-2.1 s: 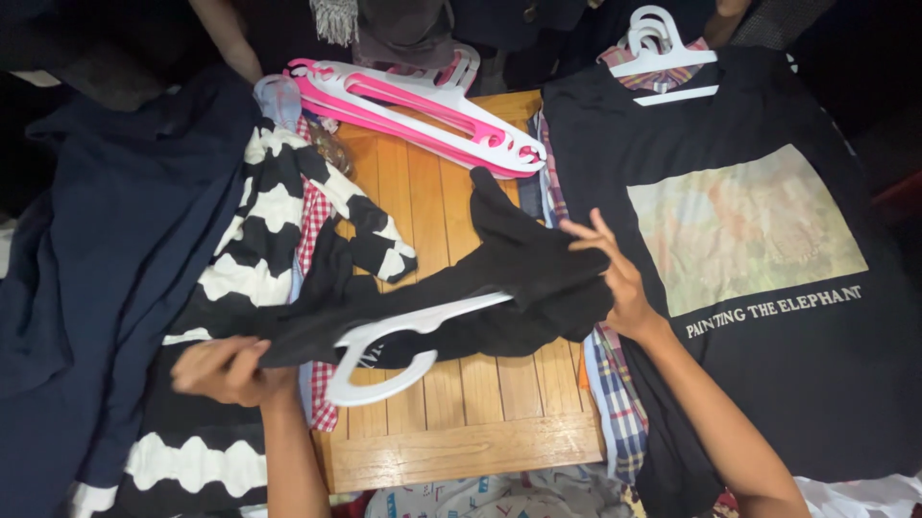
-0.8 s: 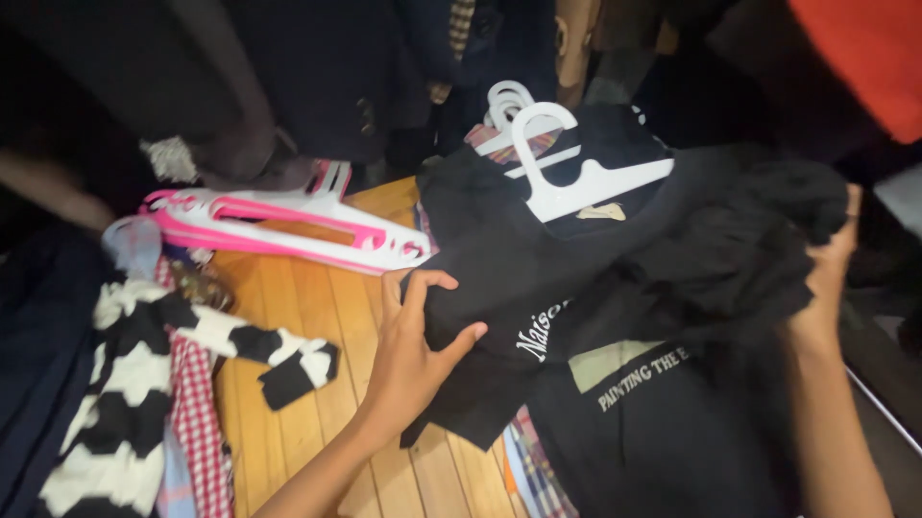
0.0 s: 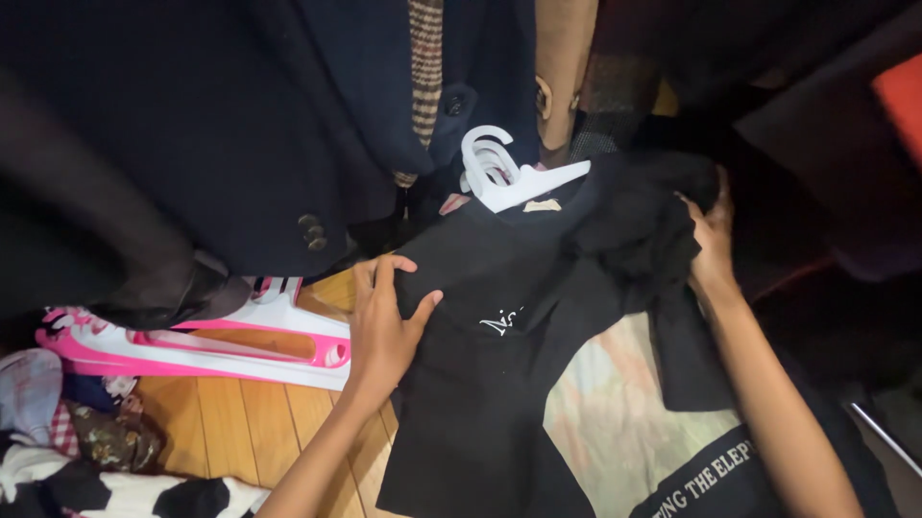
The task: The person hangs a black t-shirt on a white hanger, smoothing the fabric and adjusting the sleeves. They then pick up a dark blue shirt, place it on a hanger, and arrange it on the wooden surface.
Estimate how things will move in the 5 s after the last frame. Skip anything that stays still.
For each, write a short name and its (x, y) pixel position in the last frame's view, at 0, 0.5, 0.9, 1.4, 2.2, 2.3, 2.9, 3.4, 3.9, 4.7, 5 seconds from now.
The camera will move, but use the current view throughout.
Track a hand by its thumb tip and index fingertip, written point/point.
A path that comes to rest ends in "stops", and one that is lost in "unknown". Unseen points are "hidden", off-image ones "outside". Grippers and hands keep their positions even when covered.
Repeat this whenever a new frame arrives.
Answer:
black Maison Margiela t-shirt: (540, 295) (519, 291) (523, 290) (598, 350) (624, 425) (623, 426) (665, 467) (654, 450) (634, 425) (644, 403) (649, 409)
white plastic hanger: (516, 181) (499, 185) stops
left hand: (436, 294)/(409, 270) (426, 290)/(398, 275) (499, 358)/(473, 332) (594, 434)/(656, 460) (646, 468)/(663, 456) (641, 477)/(661, 467) outside outside outside outside outside
right hand: (676, 191)/(715, 165) (620, 193)/(644, 170) (644, 193)/(669, 166) (852, 332)/(850, 308) (838, 440)/(794, 440) (812, 453)/(811, 442) outside/(787, 468) outside/(753, 517) outside outside/(876, 441) (811, 507)/(863, 459)

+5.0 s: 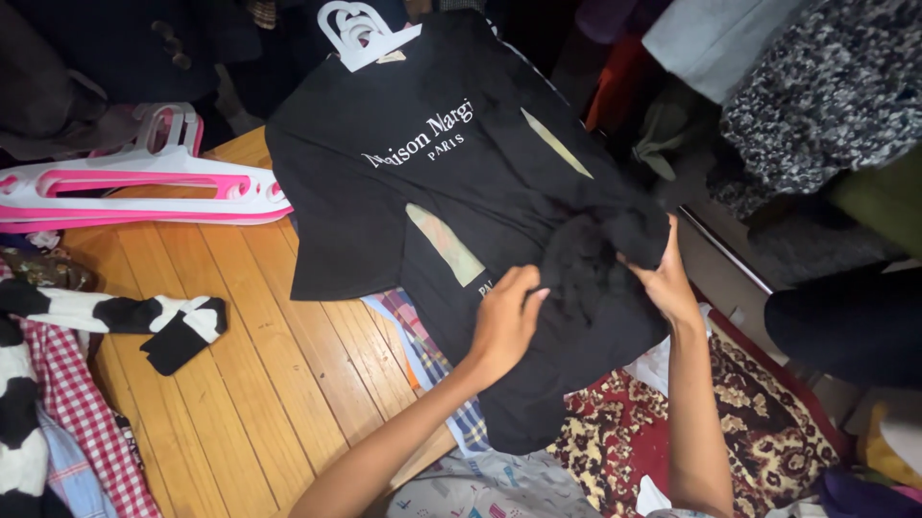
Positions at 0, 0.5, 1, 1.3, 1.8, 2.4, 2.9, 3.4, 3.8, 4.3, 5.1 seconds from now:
black Maison Margiela t-shirt: (490, 194) (489, 200) (480, 212) (480, 211) (482, 210) (488, 228) (480, 229) (479, 226) (469, 218) (466, 208) (469, 211)
left hand: (545, 291)/(542, 290) (480, 343)/(446, 332) (473, 363)/(443, 309) (378, 342)/(393, 305) (366, 323)/(357, 303) (498, 482)/(514, 388) (429, 271)/(388, 237) (401, 221)/(367, 189) (356, 210)/(279, 188) (339, 226)/(256, 221) (365, 229)/(345, 190)
right hand: (615, 254)/(647, 211) (699, 224)/(701, 207) (662, 246)/(654, 247) (705, 268)/(676, 236) (748, 210)/(734, 190) (682, 306)/(677, 252) (583, 182)/(588, 157) (518, 136)/(531, 132) (543, 94)/(564, 75) (566, 89)/(560, 64) (517, 103)/(501, 115)

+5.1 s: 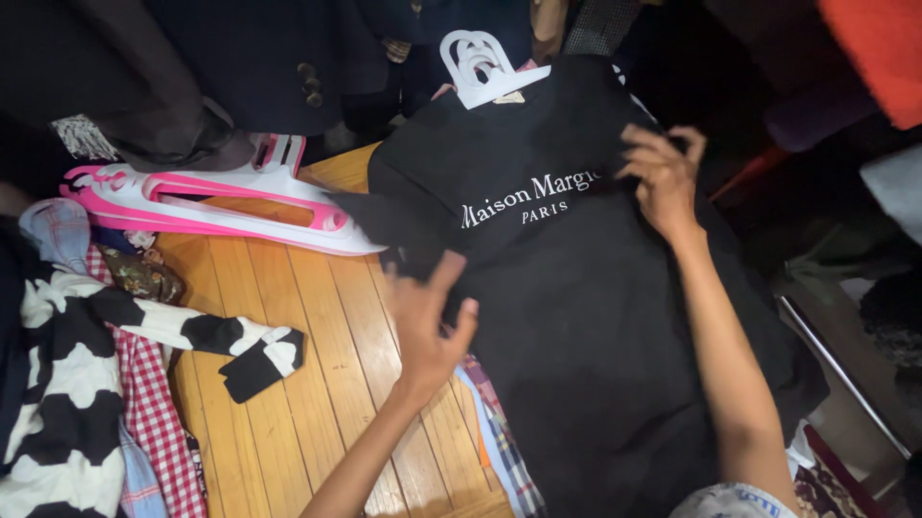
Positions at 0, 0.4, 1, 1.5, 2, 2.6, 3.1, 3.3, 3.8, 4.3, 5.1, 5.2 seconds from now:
black Maison Margiela t-shirt: (576, 288) (576, 284) (576, 277) (577, 263) (575, 268) (587, 295) (586, 301) (592, 311) stops
left hand: (470, 300)/(458, 258) (492, 313)/(474, 326) (446, 189)/(433, 167) (460, 189)/(433, 173) (456, 192)/(432, 173) (470, 304)/(429, 263) (487, 326)/(473, 303) (477, 328)/(477, 321) (529, 412)/(498, 404) (578, 485)/(564, 475) outside outside/(570, 505)
right hand: (640, 167)/(620, 178) (686, 168)/(683, 183) (582, 133)/(579, 111) (558, 132)/(573, 94) (572, 114)/(573, 80) (706, 221)/(709, 191) (732, 259)/(739, 263) (745, 280)/(742, 268) (802, 295)/(801, 292) (797, 369)/(808, 343) (831, 417)/(817, 416) (834, 409)/(814, 413)

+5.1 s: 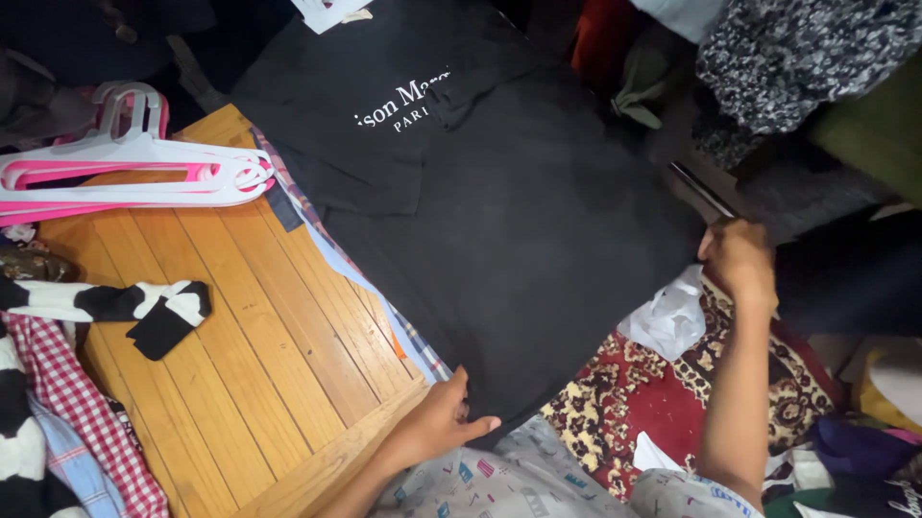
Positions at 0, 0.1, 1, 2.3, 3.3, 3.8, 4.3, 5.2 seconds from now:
black Maison Margiela t-shirt: (483, 209) (482, 208) (478, 205) (471, 189) (475, 191) (453, 181) (467, 189) (474, 193)
left hand: (501, 418)/(486, 392) (495, 427)/(485, 375) (382, 268)/(367, 257) (335, 224)/(326, 211) (340, 220)/(329, 207) (341, 219)/(333, 208) (382, 196)/(371, 184) (349, 213)/(349, 207)
right hand: (713, 250)/(702, 254) (713, 242)/(697, 251) (650, 181)/(674, 151) (520, 138)/(498, 94) (524, 118)/(514, 91) (443, 105)/(423, 82) (426, 156)/(424, 164) (439, 164)/(430, 110)

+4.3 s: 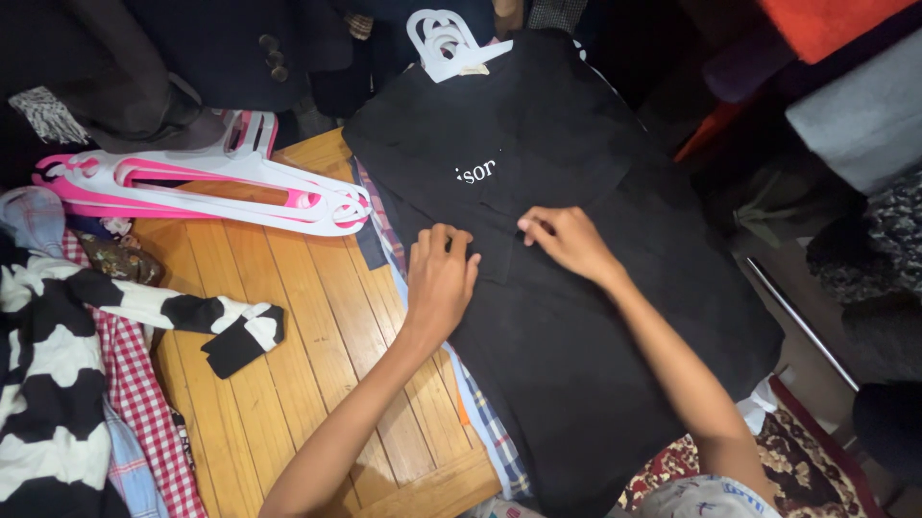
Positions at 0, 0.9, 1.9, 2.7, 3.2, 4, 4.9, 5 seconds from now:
black Maison Margiela t-shirt: (562, 266) (561, 270) (558, 213) (533, 182) outside stops
left hand: (476, 257)/(468, 245) (439, 268)/(443, 264) (398, 145)/(363, 127) (388, 122)/(344, 97) (423, 224)/(379, 188) (223, 388)/(153, 358) outside outside
right hand: (525, 224)/(520, 230) (531, 230)/(533, 176) (481, 224)/(475, 200) (478, 225)/(468, 185) (468, 228)/(462, 188) (291, 316)/(273, 276) (26, 466)/outside (23, 471)/outside

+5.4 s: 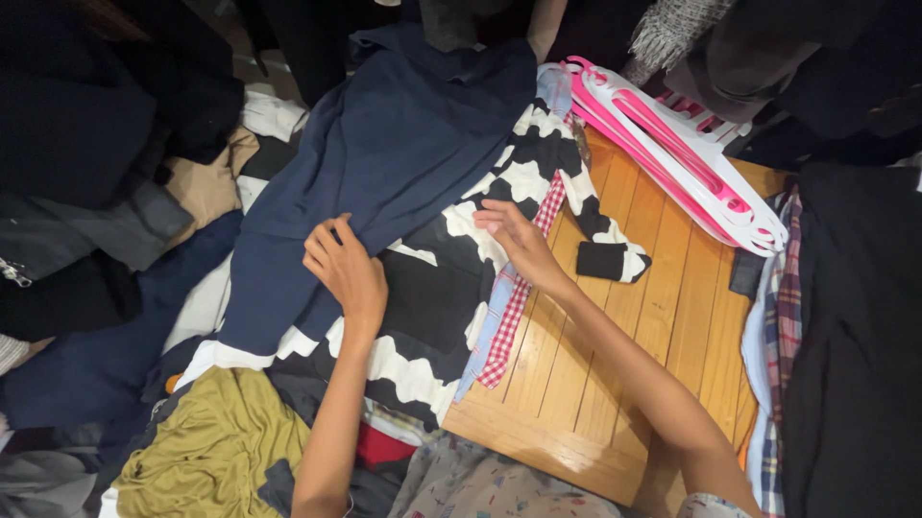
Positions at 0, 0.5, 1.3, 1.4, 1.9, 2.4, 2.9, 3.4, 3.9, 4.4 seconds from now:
dark blue shirt with white trim: (367, 176) (358, 199) (478, 264) (492, 268) (562, 295) (641, 339) (680, 380) (651, 378) (677, 375) (689, 375)
left hand: (358, 260)/(348, 220) (390, 272)/(392, 237) (585, 358)/(601, 322) (598, 361)/(615, 326) (661, 395)/(678, 356) (751, 484)/(749, 429) (656, 280)/(658, 257) (590, 252)/(600, 218) (596, 230)/(593, 238) (607, 278)/(598, 246)
right hand: (492, 227)/(484, 202) (484, 213)/(466, 205) (577, 232)/(559, 177) (595, 239)/(572, 184) (663, 247)/(655, 222) (728, 329)/(727, 287) (753, 350)/(766, 327) (731, 285)/(719, 262) (759, 261)/(764, 265) (851, 265)/(846, 262)

